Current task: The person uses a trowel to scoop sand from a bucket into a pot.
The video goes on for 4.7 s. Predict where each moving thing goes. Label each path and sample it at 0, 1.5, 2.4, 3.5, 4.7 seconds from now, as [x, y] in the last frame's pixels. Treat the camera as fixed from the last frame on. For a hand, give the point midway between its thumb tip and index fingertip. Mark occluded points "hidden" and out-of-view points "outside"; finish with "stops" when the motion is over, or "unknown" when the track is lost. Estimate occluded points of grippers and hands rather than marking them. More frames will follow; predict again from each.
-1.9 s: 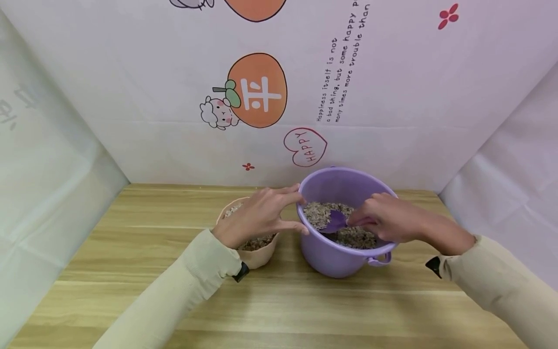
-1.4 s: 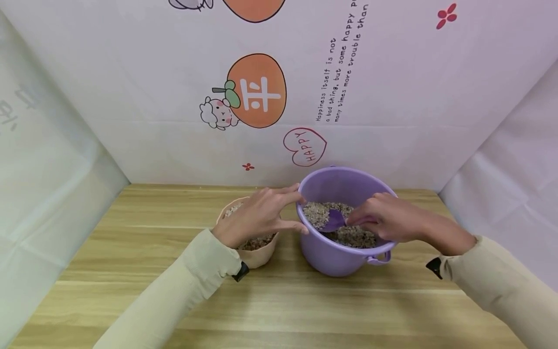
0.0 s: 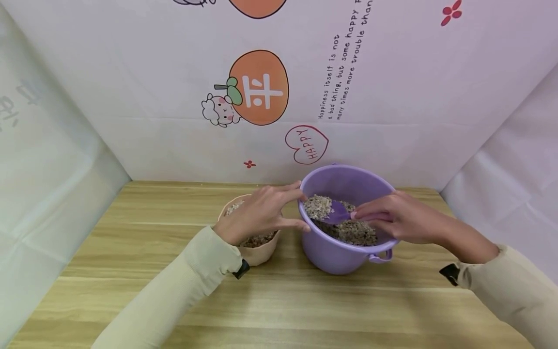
purple plastic trowel: [342, 213] [353, 199] [349, 188] [322, 195] [282, 210]
left hand: [313, 217] [313, 213] [287, 211] [249, 225] [236, 230]
right hand: [365, 221] [383, 209] [379, 201] [349, 204] [306, 215]

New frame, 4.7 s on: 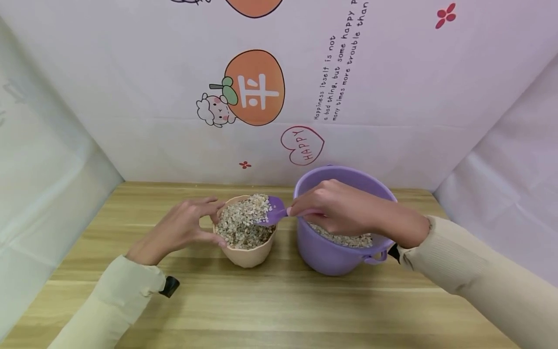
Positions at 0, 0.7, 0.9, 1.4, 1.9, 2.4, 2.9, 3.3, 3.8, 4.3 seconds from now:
purple plastic trowel: [277, 211] [271, 212] [273, 212] [282, 214] [283, 205] [266, 212] [281, 219] [267, 214] [263, 208] [273, 213]
right hand: [302, 216] [295, 216] [296, 213] [309, 215] [311, 207] [293, 216] [311, 219] [293, 218] stops

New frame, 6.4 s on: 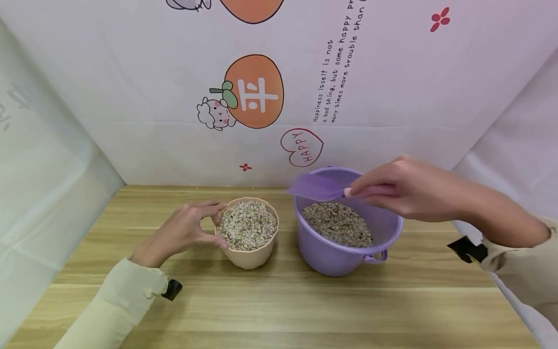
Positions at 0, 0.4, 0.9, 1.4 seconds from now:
purple plastic trowel: [330, 190] [350, 201] [342, 222] [341, 221]
right hand: [360, 200] [377, 210] [364, 228] [363, 227]

